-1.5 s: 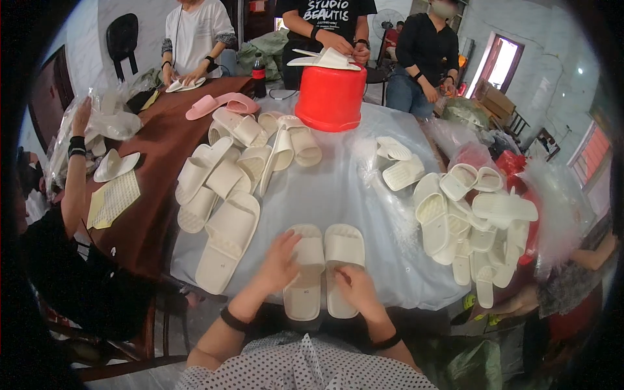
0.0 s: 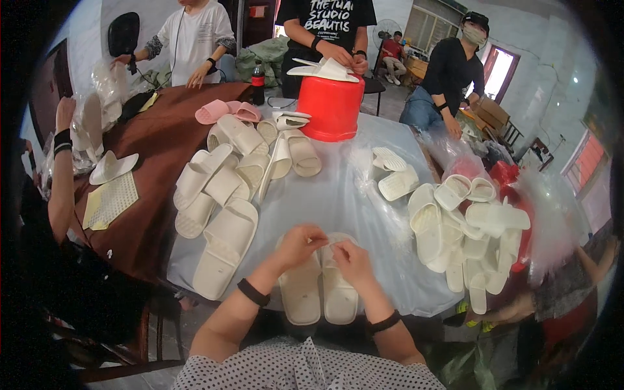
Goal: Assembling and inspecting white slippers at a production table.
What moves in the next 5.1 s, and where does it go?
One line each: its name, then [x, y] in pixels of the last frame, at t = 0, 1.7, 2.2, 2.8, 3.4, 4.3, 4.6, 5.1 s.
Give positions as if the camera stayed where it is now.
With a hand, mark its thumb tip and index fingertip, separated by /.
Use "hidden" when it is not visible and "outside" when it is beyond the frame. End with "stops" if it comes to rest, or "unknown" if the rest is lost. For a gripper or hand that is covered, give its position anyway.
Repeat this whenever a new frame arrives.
left hand: [326, 243]/[326, 240] [287, 217]/[288, 216] [324, 239]/[328, 237] [325, 235]/[326, 233] [324, 237]/[323, 237] stops

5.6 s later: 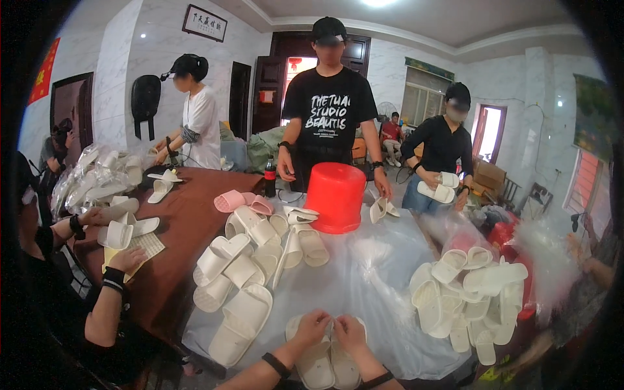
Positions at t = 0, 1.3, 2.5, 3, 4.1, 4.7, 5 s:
left hand: [330, 319]/[329, 318] [331, 319]/[330, 318] [332, 318]/[330, 319] [332, 318]/[331, 319] [329, 316]/[327, 318] [329, 317]/[328, 319] [317, 309]/[318, 309]
right hand: [336, 322]/[338, 321] [335, 323]/[337, 322] [336, 323]/[337, 322] [335, 324]/[337, 323] [336, 324]/[336, 322] [336, 326]/[337, 323] [330, 342]/[333, 335]

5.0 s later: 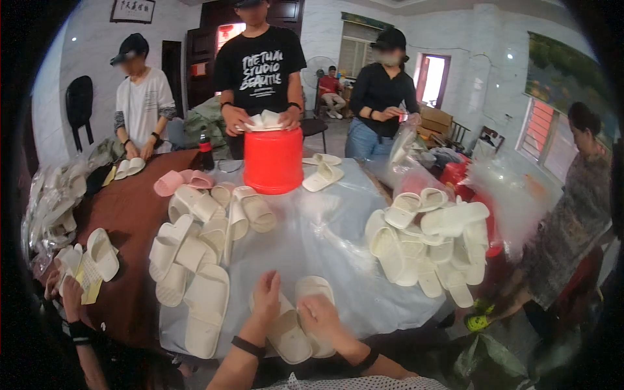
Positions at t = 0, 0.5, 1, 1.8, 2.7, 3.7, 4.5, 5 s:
white slide slipper: [287, 333] [288, 336] [285, 320] [300, 324] [365, 195] stops
white slide slipper: [318, 314] [313, 311] [315, 307] [325, 301] [372, 186] stops
white slide slipper: [171, 247] [171, 247] [171, 247] [171, 247] [171, 247] [171, 247] [168, 229] [214, 221]
white slide slipper: [192, 253] [192, 253] [192, 253] [192, 253] [192, 253] [192, 253] [195, 251] [210, 289]
left hand: [279, 276]/[280, 276] [281, 286]/[279, 284] [269, 324]/[259, 311] [275, 329]/[271, 317] [277, 324]/[272, 317] [206, 302]/[203, 297] [173, 247]/[170, 238] [209, 244]/[203, 237]
right hand: [300, 310]/[301, 301] [292, 311]/[298, 311] [296, 311]/[304, 311] [310, 308]/[313, 305] [309, 305]/[307, 302] [298, 334]/[296, 327] stops

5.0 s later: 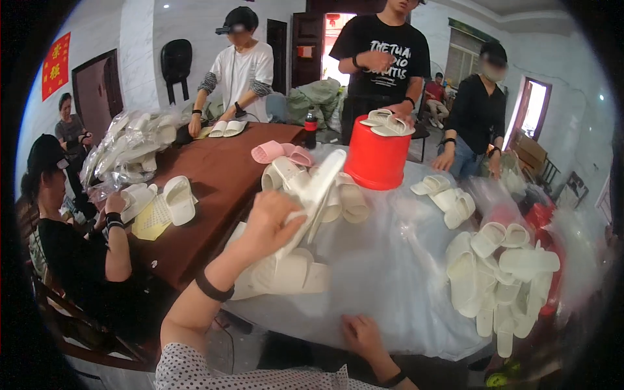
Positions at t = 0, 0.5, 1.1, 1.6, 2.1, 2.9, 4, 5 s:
white slide slipper: [312, 200] [378, 260] [354, 289] [358, 292] [358, 300] [362, 318] stops
white slide slipper: [291, 263] [329, 319] [346, 325] [326, 318] [335, 321] [329, 313] stops
left hand: [300, 220]/[297, 212] [360, 288]/[366, 282] [354, 357]/[365, 347] [322, 328]/[328, 313] [321, 330]/[325, 300] [322, 305]/[332, 281] [361, 288]/[360, 286] [360, 289]/[360, 287]
right hand: [345, 328]/[345, 319] [338, 320]/[345, 317] [370, 303]/[372, 291] [364, 329]/[367, 319] [370, 320]/[384, 309] [373, 308]/[376, 287] [366, 286]/[369, 282] [370, 286]/[374, 283]

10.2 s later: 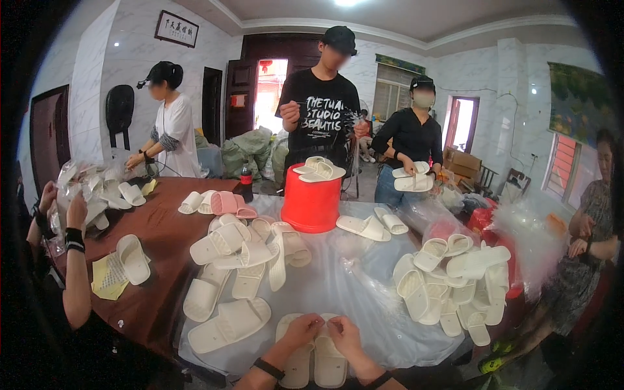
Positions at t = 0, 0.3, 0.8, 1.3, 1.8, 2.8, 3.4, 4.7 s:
white slide slipper: [330, 354] [330, 354] [330, 354] [330, 353] [331, 353] [329, 349] [326, 348] [359, 315]
white slide slipper: [294, 354] [294, 354] [294, 354] [294, 354] [294, 354] [296, 354] [295, 353] [339, 324]
left hand: [322, 324]/[322, 323] [323, 325]/[323, 323] [323, 326]/[323, 325] [324, 325]/[323, 324] [324, 325]/[323, 323] [293, 355]/[286, 332] [283, 353]/[272, 335] [271, 349]/[269, 344]
right hand: [330, 322]/[333, 321] [332, 322]/[335, 322] [331, 323]/[334, 322] [333, 322]/[335, 320] [335, 321]/[336, 321] [334, 341]/[343, 325] [346, 351]/[341, 339] [350, 307]/[358, 313]

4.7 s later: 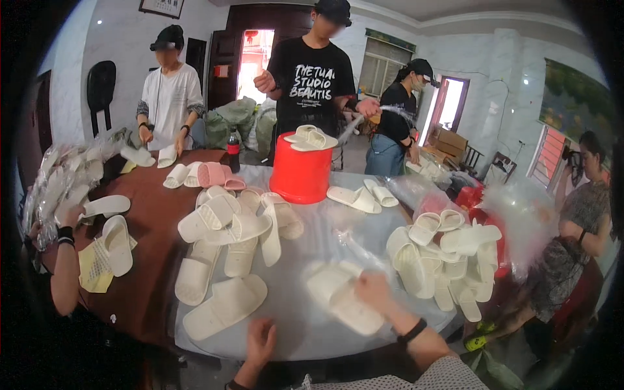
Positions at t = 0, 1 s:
white slide slipper: [363, 289] [391, 201]
white slide slipper: [342, 298] [379, 210]
left hand: [272, 327]/[269, 322] [244, 307]/[237, 300]
right hand: [353, 281]/[360, 287] [339, 331]/[338, 327]

